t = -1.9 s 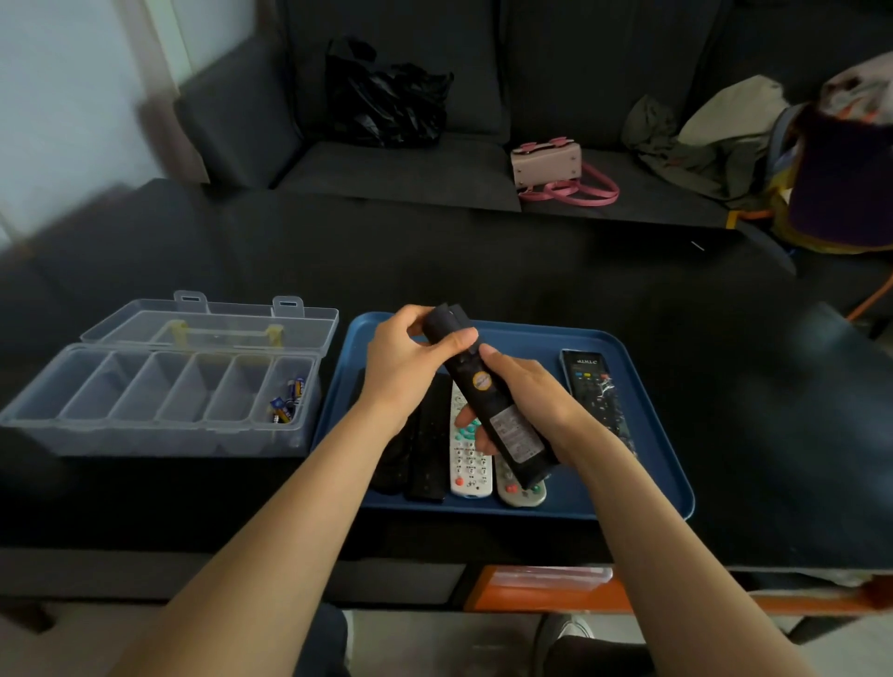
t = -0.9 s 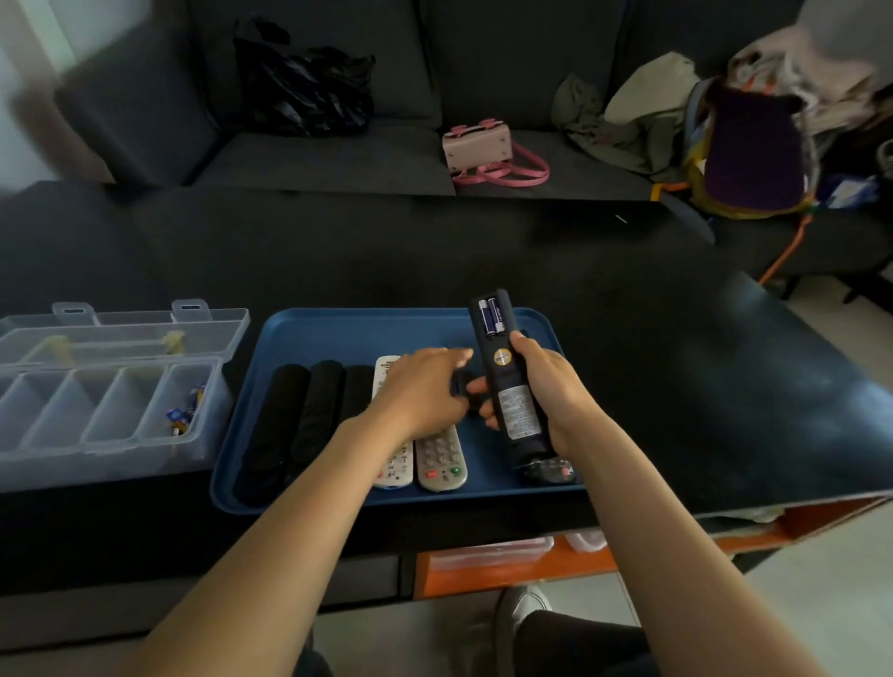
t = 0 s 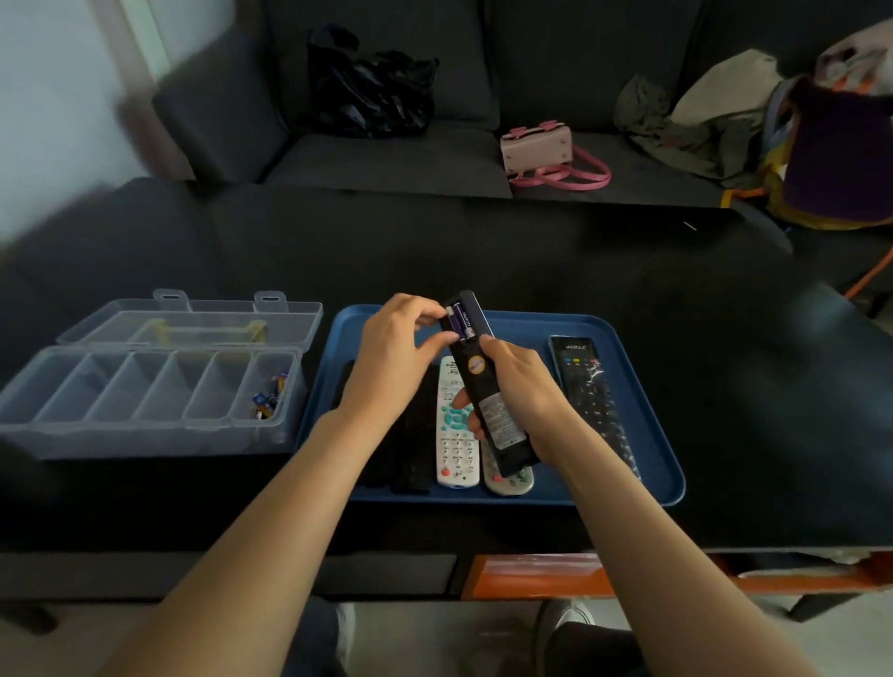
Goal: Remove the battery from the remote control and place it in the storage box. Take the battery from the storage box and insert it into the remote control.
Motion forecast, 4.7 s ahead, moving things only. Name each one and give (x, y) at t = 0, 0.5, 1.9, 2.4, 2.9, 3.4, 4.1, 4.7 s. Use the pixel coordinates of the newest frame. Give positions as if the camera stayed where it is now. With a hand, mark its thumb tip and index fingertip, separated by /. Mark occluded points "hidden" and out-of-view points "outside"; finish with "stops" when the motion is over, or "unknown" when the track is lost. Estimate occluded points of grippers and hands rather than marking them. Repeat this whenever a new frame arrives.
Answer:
white remote with black back: (490, 385) (444, 389) (446, 391) (368, 401) (191, 397) (150, 385) (315, 371) (328, 375)
pair of dark purple batteries: (460, 321) (408, 329) (416, 315) (254, 322) (26, 330) hidden hidden hidden
left hand: (452, 333)/(443, 304) (406, 316)/(391, 308) (419, 334)/(425, 304) (304, 336)/(326, 346) (53, 314)/(41, 311) (44, 357)/(43, 358) (263, 362)/(274, 360) (263, 370)/(285, 374)
right hand: (483, 334)/(463, 359) (432, 339)/(417, 359) (436, 335)/(414, 364) (344, 343)/(332, 392) (167, 342)/(155, 393) (119, 333)/(116, 377) (301, 324)/(287, 353) (316, 325)/(302, 355)

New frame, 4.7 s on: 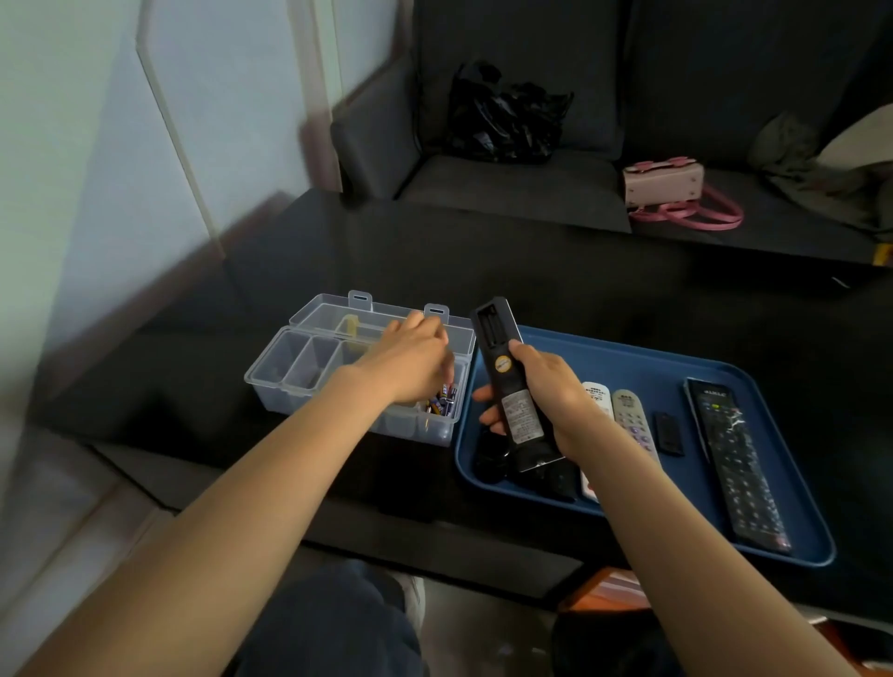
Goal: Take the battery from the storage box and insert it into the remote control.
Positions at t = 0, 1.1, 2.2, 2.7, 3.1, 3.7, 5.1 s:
pair of blue and yellow batteries: (442, 399) (459, 314) (458, 338) (452, 326) (474, 328) (465, 327) (495, 320)
left hand: (448, 371)/(461, 377) (455, 312)/(468, 320) (453, 311)/(490, 323) (468, 318)/(487, 320) (463, 319)/(487, 318) (483, 327)/(473, 309) (500, 322)/(492, 302)

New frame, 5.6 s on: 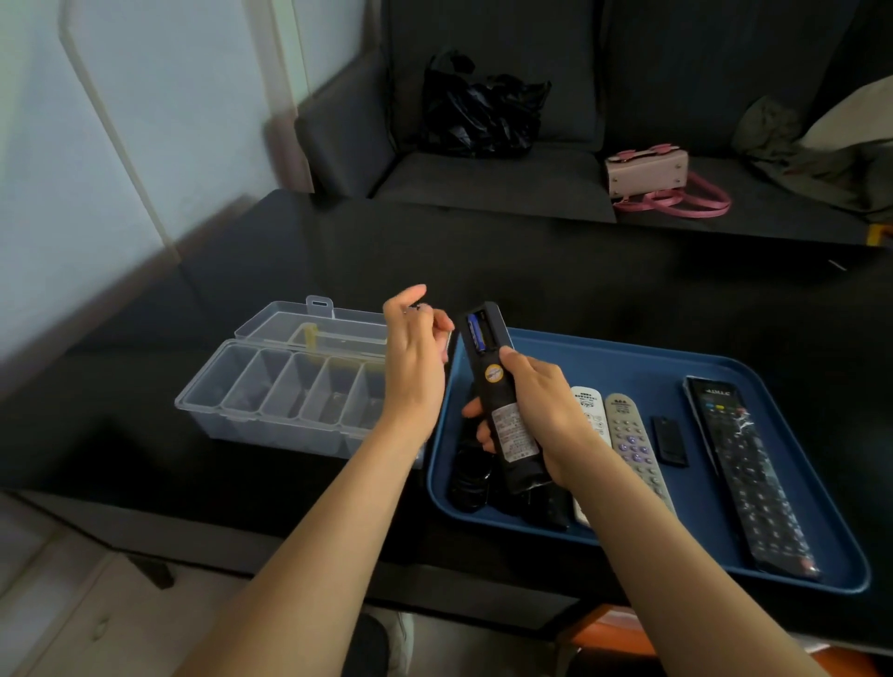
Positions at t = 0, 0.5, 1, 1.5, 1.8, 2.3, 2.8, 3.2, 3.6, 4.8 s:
white remote with black back: (502, 396) (515, 393) (524, 394) (522, 396) (519, 406) (660, 432) (775, 456) (773, 461) (726, 475) (712, 458)
black battery cover: (670, 441) (670, 441) (670, 441) (670, 441) (670, 441) (677, 419) (685, 395) (692, 375) (646, 380) (657, 374)
pair of blue and yellow batteries: (476, 332) (485, 328) (494, 326) (497, 328) (489, 324) (631, 352) (745, 379) (735, 381) (656, 397) hidden
left hand: (425, 307)/(430, 289) (473, 317)/(473, 315) (507, 331)/(508, 306) (509, 339)/(512, 305) (511, 344)/(489, 276) (632, 347)/(610, 302) (681, 457)/(683, 452) (654, 348)/(656, 335) (610, 342)/(635, 338) (646, 359)/(633, 343)
right hand: (501, 348)/(479, 368) (510, 345)/(488, 367) (518, 344)/(494, 366) (523, 345)/(484, 381) (527, 349)/(482, 390) (670, 372)/(607, 406) (762, 416)/(717, 426) (760, 416)/(713, 420) (686, 425)/(658, 450) (678, 385)/(643, 425)

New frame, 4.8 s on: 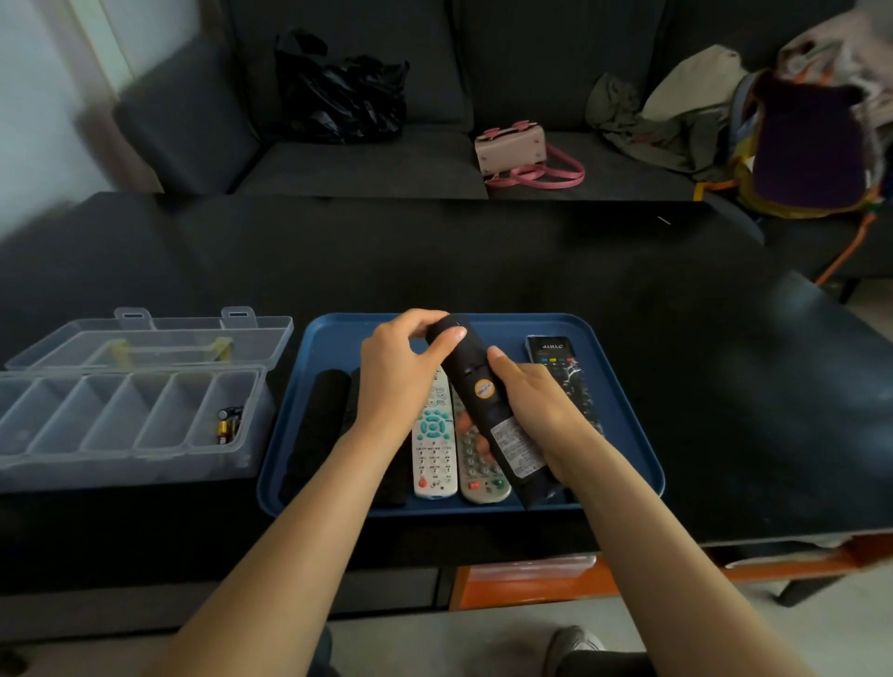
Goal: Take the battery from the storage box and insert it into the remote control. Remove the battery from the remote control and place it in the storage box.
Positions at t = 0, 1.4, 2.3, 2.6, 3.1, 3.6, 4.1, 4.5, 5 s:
white remote with black back: (498, 410) (513, 391) (498, 408) stops
grey remote with black back: (480, 458) (480, 458) (471, 441) (467, 413) (381, 395) (278, 391) (281, 389) (321, 381) (453, 357)
black battery cover with label: hidden hidden hidden hidden (396, 343) (321, 351) (326, 345) (338, 320) (413, 363)
left hand: (460, 326)/(451, 311) (451, 377)/(470, 353) (439, 392)/(449, 356) (426, 373)/(438, 347) (401, 361)/(385, 291) (340, 358)/(311, 300) (350, 354)/(302, 276) (347, 341)/(360, 317) (423, 345)/(431, 357)
right hand: (487, 346)/(464, 389) (499, 385)/(513, 381) (444, 403)/(478, 380) (452, 375)/(469, 387) (414, 334)/(370, 360) (361, 370)/(335, 382) (357, 357)/(330, 363) (377, 345)/(353, 357) (481, 330)/(466, 336)

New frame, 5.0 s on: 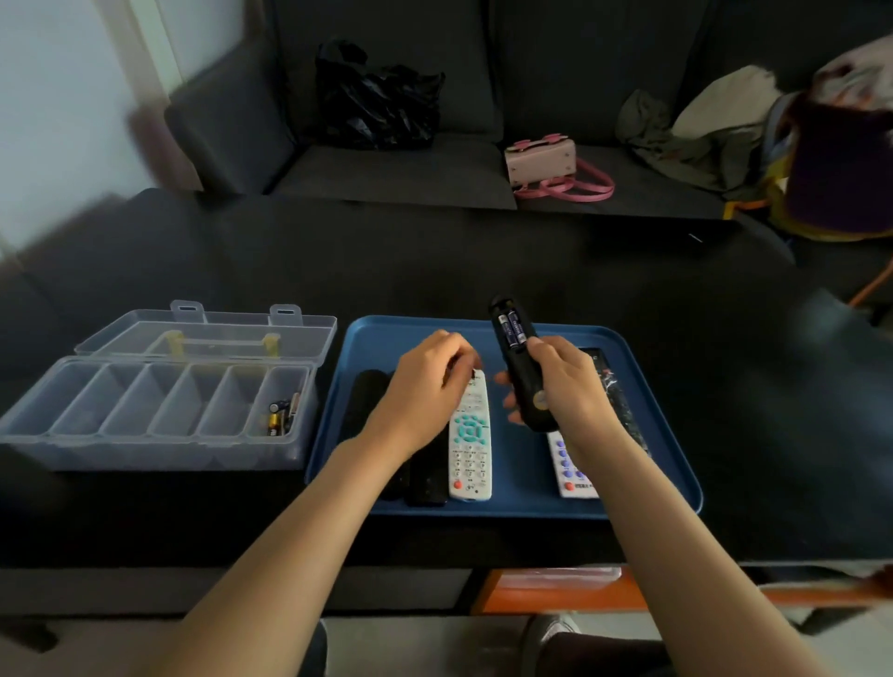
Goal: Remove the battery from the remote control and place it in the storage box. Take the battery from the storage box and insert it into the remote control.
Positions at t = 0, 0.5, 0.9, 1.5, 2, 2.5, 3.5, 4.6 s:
grey remote with black back: (525, 364) (549, 372) (514, 384) (495, 379) (491, 393) (486, 382) (471, 378) (148, 370)
black battery cover with label: (462, 367) (510, 417) stops
pair of dark and silver batteries: (512, 328) (537, 335) (496, 342) (483, 342) (473, 341) (462, 340) (435, 327) hidden
left hand: (471, 350)/(478, 363) (509, 377)/(512, 373) (504, 351)/(490, 319) (478, 349)/(482, 323) (489, 345)/(491, 335) (466, 348)/(453, 324) (466, 322)/(440, 310) (58, 374)/(68, 366)
right hand: (528, 338)/(512, 344) (556, 346)/(536, 353) (522, 353)/(497, 362) (503, 350)/(476, 360) (487, 358)/(461, 372) (494, 352)/(470, 359) (473, 347)/(456, 352) (151, 338)/(127, 341)

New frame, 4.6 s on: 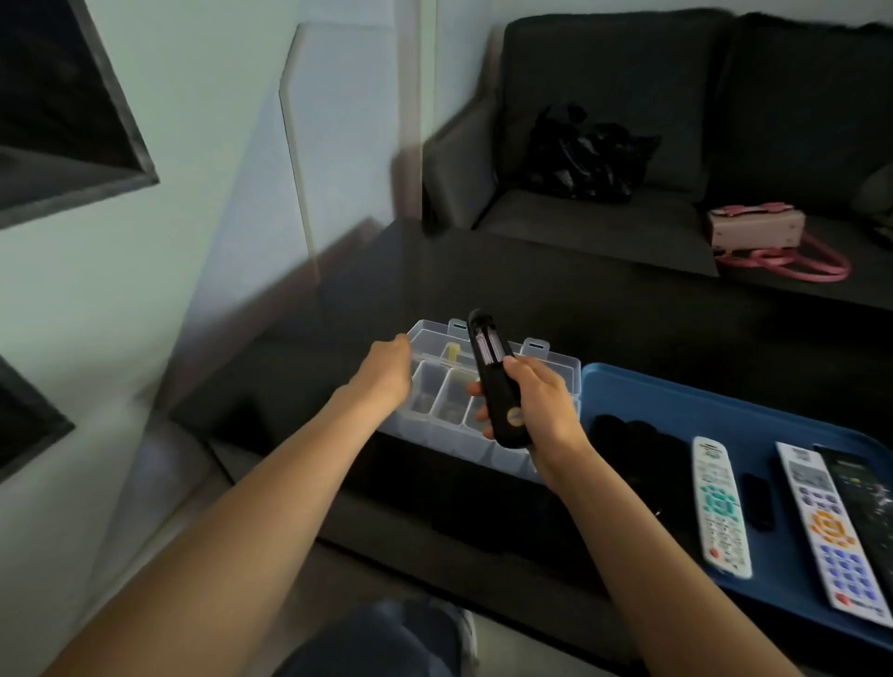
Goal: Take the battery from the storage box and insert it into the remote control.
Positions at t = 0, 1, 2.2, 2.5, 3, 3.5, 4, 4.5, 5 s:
grey remote with black back: (498, 381) (616, 407) (617, 407) (621, 406) (625, 396) (637, 408) (639, 414) stops
pair of black and silver batteries: (552, 437) (552, 437) (549, 437) (555, 413) (568, 362) (575, 369) (591, 362) (615, 368) (622, 371)
left hand: (406, 363)/(405, 357) (548, 421)/(542, 410) (565, 443)/(565, 437) (577, 403)/(566, 400) (560, 348)/(572, 353) (577, 350)/(587, 369) (620, 368)/(598, 348) (630, 369)/(616, 349) (627, 373)/(615, 370)
right hand: (506, 359)/(489, 357) (621, 386)/(603, 388) (623, 386)/(602, 385) (625, 386)/(605, 387) (631, 376)/(610, 377) (639, 387)/(619, 390) (643, 393)/(624, 394) (643, 394)/(622, 393) (651, 397)/(629, 401)

